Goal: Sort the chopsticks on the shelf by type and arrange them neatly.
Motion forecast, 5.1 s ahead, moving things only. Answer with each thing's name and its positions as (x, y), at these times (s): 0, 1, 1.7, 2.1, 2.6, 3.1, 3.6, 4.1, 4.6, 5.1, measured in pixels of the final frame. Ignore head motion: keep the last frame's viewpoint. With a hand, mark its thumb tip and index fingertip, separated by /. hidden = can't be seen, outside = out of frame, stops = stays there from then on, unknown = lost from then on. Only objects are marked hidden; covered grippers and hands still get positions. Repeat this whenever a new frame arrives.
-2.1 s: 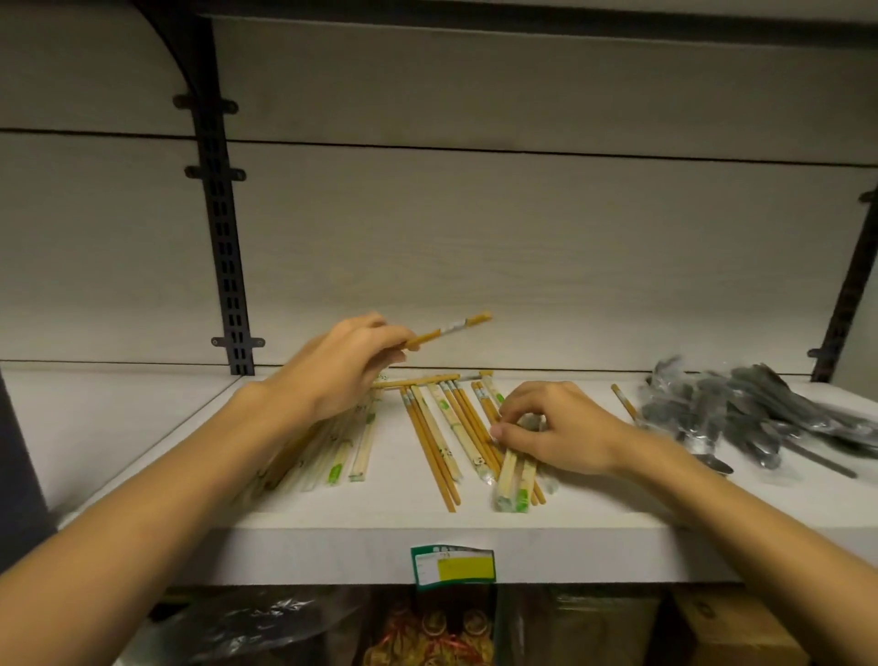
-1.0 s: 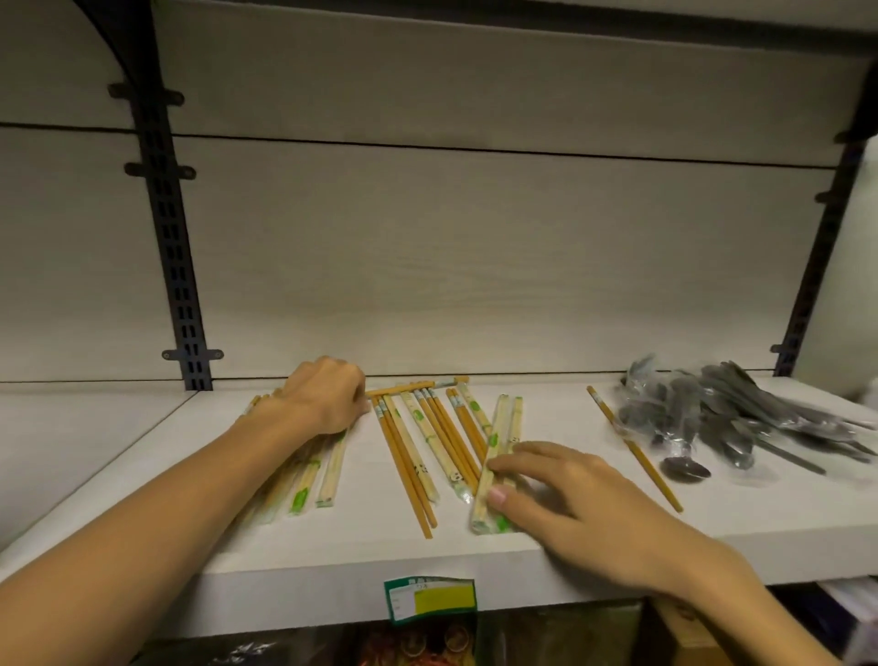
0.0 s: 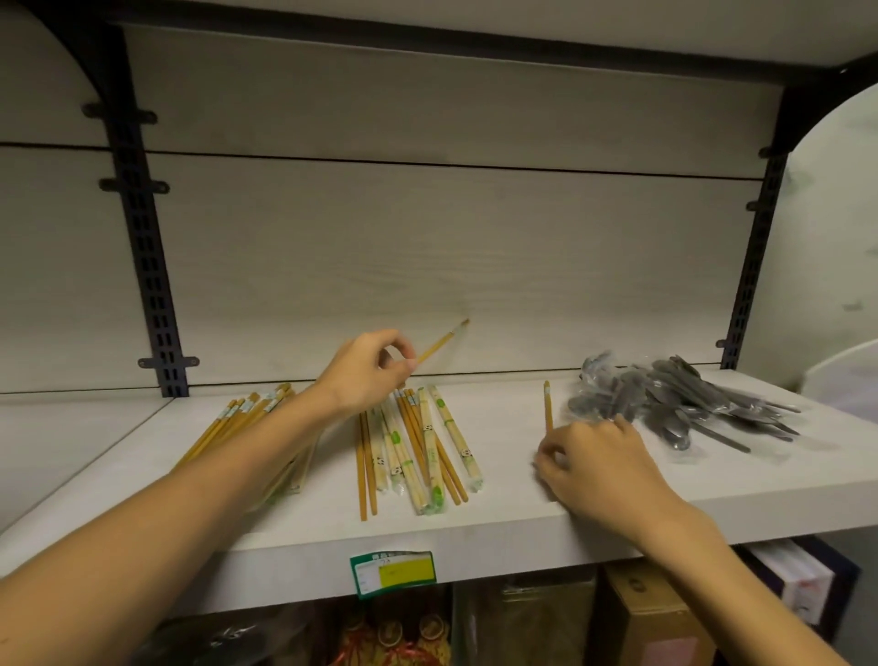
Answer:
yellow wooden chopstick: (418, 360) (330, 454) hidden hidden hidden hidden hidden hidden hidden hidden
yellow wooden chopstick: (549, 423) (404, 396) hidden hidden hidden hidden hidden hidden hidden hidden
few wrapped disposable chopsticks: (291, 457) (291, 457) (291, 450) (308, 450) (317, 430) (322, 428) (329, 428) (329, 429) (308, 433) (359, 385)
left hand: (416, 356)/(416, 358) (311, 414)/(323, 403) (271, 455)/(268, 444) (263, 460)/(250, 465) (265, 449)/(262, 448) (279, 453)/(270, 446) (275, 446)/(272, 430) (273, 442)/(311, 409) (269, 444)/(288, 440) (275, 435)/(292, 399)
right hand: (538, 447)/(541, 456) (429, 418)/(437, 411) (262, 444)/(284, 428) (269, 475)/(291, 440) (292, 432)/(301, 438) (301, 444)/(307, 442) (322, 427)/(313, 433) (301, 458)/(307, 430) (278, 460)/(298, 433) (338, 402)/(350, 383)

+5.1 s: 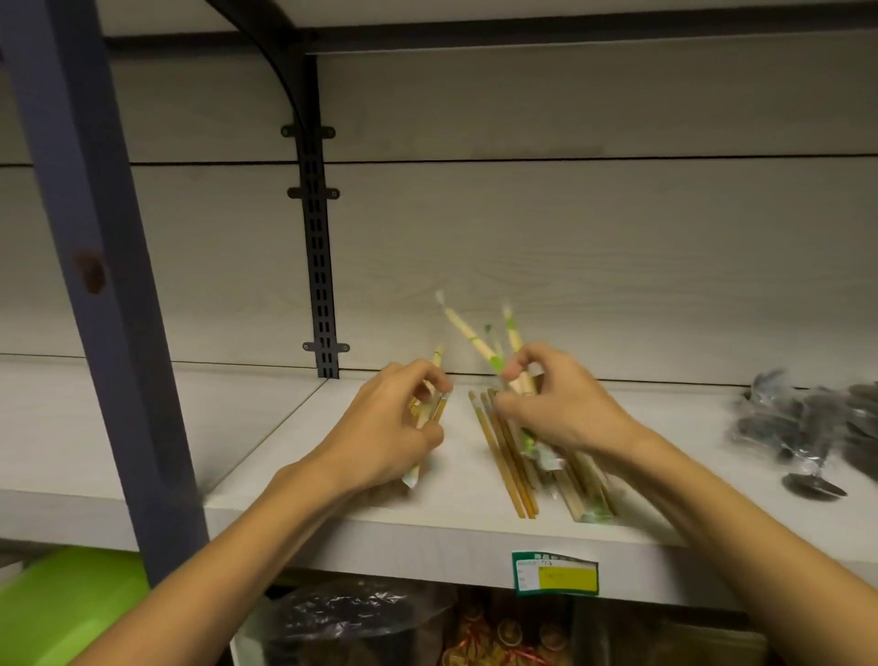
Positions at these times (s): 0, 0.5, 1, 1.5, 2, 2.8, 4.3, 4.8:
bunch of yellow wooden chopsticks: (387, 430) (387, 430) (387, 430) (387, 430) (407, 435) (429, 441) (458, 454) (458, 454)
bunch of wrapped disposable chopsticks: (573, 474) (573, 474) (573, 474) (573, 474) (573, 474) (579, 437) (614, 446) (647, 454)
few wrapped disposable chopsticks: (510, 382) (694, 452) (678, 444) (662, 437) (662, 437) (662, 437) hidden hidden
left hand: (435, 422)/(452, 390) (642, 410)/(647, 397) (524, 446)/(527, 434) (412, 429)/(418, 427) (375, 424)/(381, 417) (404, 437)/(387, 433) (520, 393)/(525, 397) (528, 393)/(529, 392)
right hand: (494, 397)/(504, 379) (675, 446)/(663, 427) (562, 427)/(553, 425) (510, 453)/(521, 438) (508, 459)/(516, 436) (516, 450)/(510, 417) (638, 440)/(629, 418) (659, 435)/(639, 407)

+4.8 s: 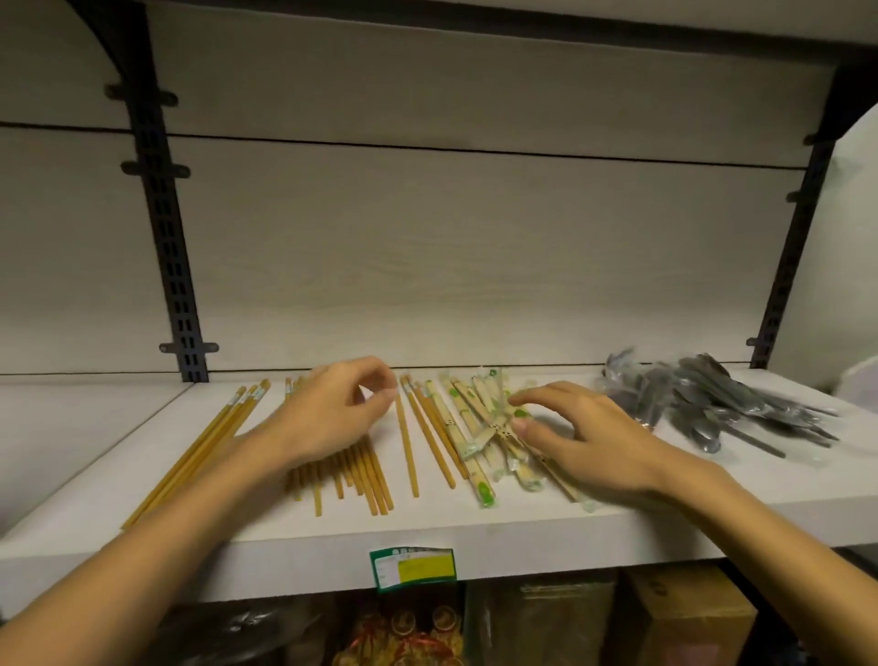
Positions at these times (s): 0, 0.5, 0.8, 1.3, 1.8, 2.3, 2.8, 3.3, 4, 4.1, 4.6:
bunch of yellow wooden chopsticks: (343, 456) (321, 447) (309, 446) (313, 437) (310, 441) (337, 442) (313, 426) (305, 434) stops
bunch of wrapped disposable chopsticks: (503, 437) (429, 429) (378, 437) (407, 437) (391, 443) (425, 442) (414, 439) (435, 444) (426, 445) (425, 445) (419, 445)
left hand: (397, 386)/(400, 384) (283, 439)/(281, 408) (327, 443)/(322, 402) (367, 467)/(379, 416) (337, 436)/(354, 426) (332, 437)/(331, 404) (402, 479)/(407, 423) (392, 482)/(400, 421) (415, 471)/(423, 432) (413, 472)/(425, 429) (412, 464)/(402, 415)
right hand: (513, 418)/(502, 392) (375, 449)/(401, 406) (332, 446)/(345, 414) (384, 445)/(389, 416) (342, 445)/(345, 428) (479, 432)/(479, 422) (394, 440)/(402, 404) (422, 454)/(425, 416) (423, 446)/(425, 416) (423, 447)/(421, 419) (411, 446)/(412, 409)

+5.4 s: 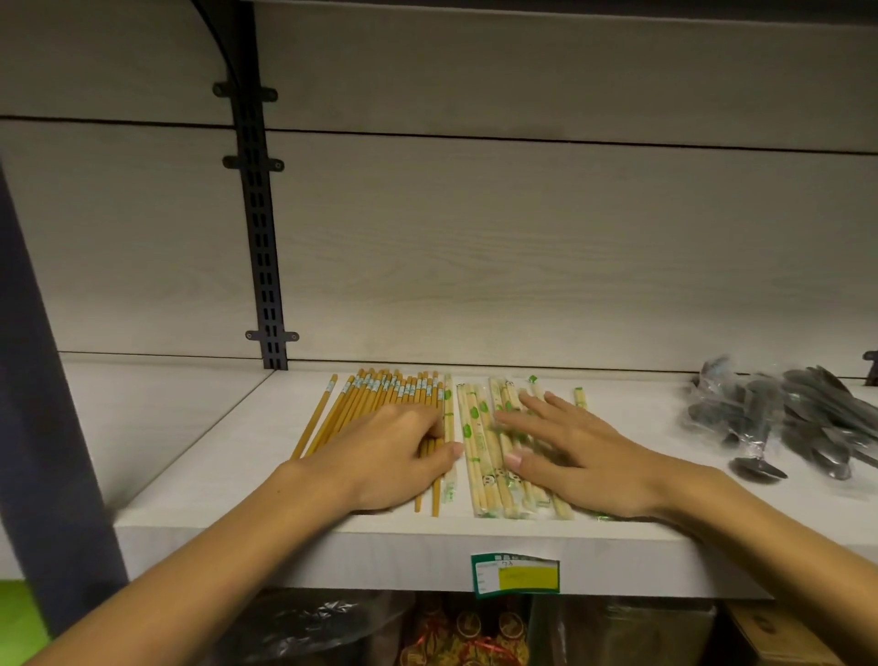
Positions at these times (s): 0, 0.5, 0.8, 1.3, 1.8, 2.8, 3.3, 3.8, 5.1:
bunch of yellow wooden chopsticks: (384, 428) (378, 440) (377, 441) (365, 432) (363, 433) (353, 437) (363, 445) (367, 446) (359, 444)
bunch of wrapped disposable chopsticks: (508, 448) (493, 445) stops
left hand: (468, 442)/(451, 445) (400, 461)/(405, 412) (382, 456)/(387, 408) (437, 479)/(442, 420) (439, 481)/(443, 422) (432, 497)/(455, 453) (403, 443)/(415, 415) (360, 451)/(346, 409) (408, 445)/(390, 402)
right hand: (509, 457)/(488, 411) (485, 458)/(468, 413) (489, 461)/(489, 418) (441, 457)/(443, 410) (443, 460)/(434, 420) (464, 479)/(443, 427) (475, 432)/(450, 406) (455, 464)/(437, 421) (450, 466)/(438, 420)

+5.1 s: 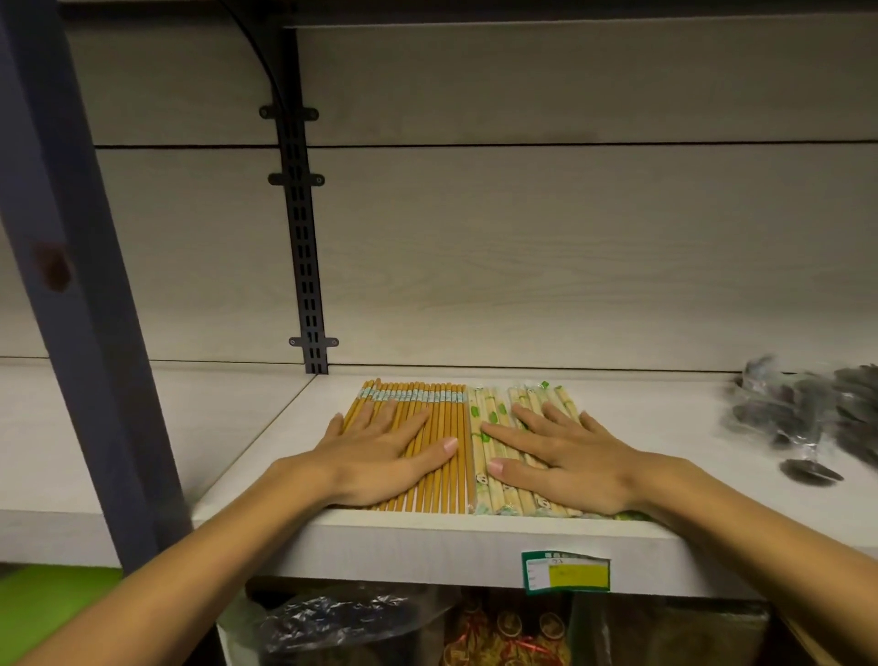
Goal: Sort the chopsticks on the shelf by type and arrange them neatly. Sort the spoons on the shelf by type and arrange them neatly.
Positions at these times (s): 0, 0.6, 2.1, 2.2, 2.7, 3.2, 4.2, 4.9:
bunch of yellow wooden chopsticks: (405, 445) (406, 445) (378, 446) (369, 445) (363, 442) (365, 404) stops
bunch of wrapped disposable chopsticks: (532, 448) (529, 448) (500, 449) (492, 448) (483, 445) (483, 422) stops
left hand: (454, 446)/(431, 405) (441, 456)/(420, 412) (438, 463)/(420, 414) (428, 462)/(412, 415) (415, 459)/(405, 411) (452, 436)/(440, 388) (877, 457)/(835, 430) (844, 382)/(809, 369)
right hand: (495, 466)/(479, 422) (497, 469)/(480, 424) (443, 470)/(437, 426) (433, 471)/(430, 426) (416, 469)/(419, 425) (470, 432)/(480, 375) outside outside

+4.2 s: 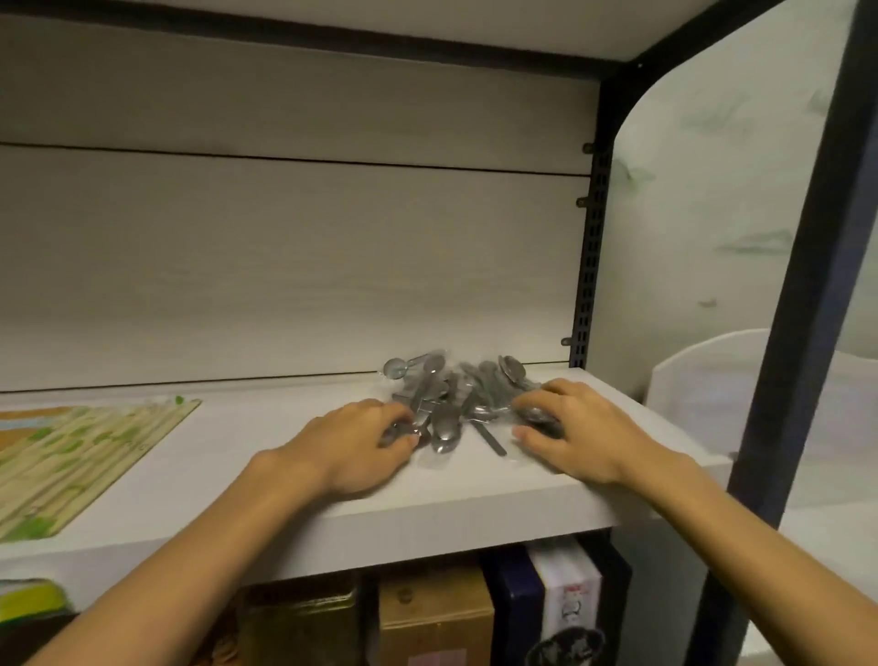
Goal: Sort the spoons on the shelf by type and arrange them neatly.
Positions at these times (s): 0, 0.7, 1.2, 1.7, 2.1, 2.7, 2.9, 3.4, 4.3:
pair of unwrapped metal spoons: (524, 384) (543, 385) (530, 390) (536, 352) (495, 357) (484, 358) (477, 352) (402, 348) (409, 361)
unwrapped metal spoon: hidden hidden hidden hidden hidden hidden hidden (478, 419) (516, 364)
left hand: (419, 432)/(418, 412) (427, 370)/(420, 360) (475, 379)/(477, 372) (484, 358)/(487, 364) (499, 347)/(498, 346) (490, 362)/(486, 354) (482, 364)/(489, 363) (396, 360)/(412, 359) (393, 370)/(411, 355)
right hand: (513, 430)/(511, 403) (517, 355)/(517, 357) (509, 368)/(519, 364) (521, 315)/(519, 325) (502, 327)/(503, 329) (505, 330)/(506, 327) (504, 324)/(506, 324) (470, 439)/(474, 409) (555, 335)/(551, 331)

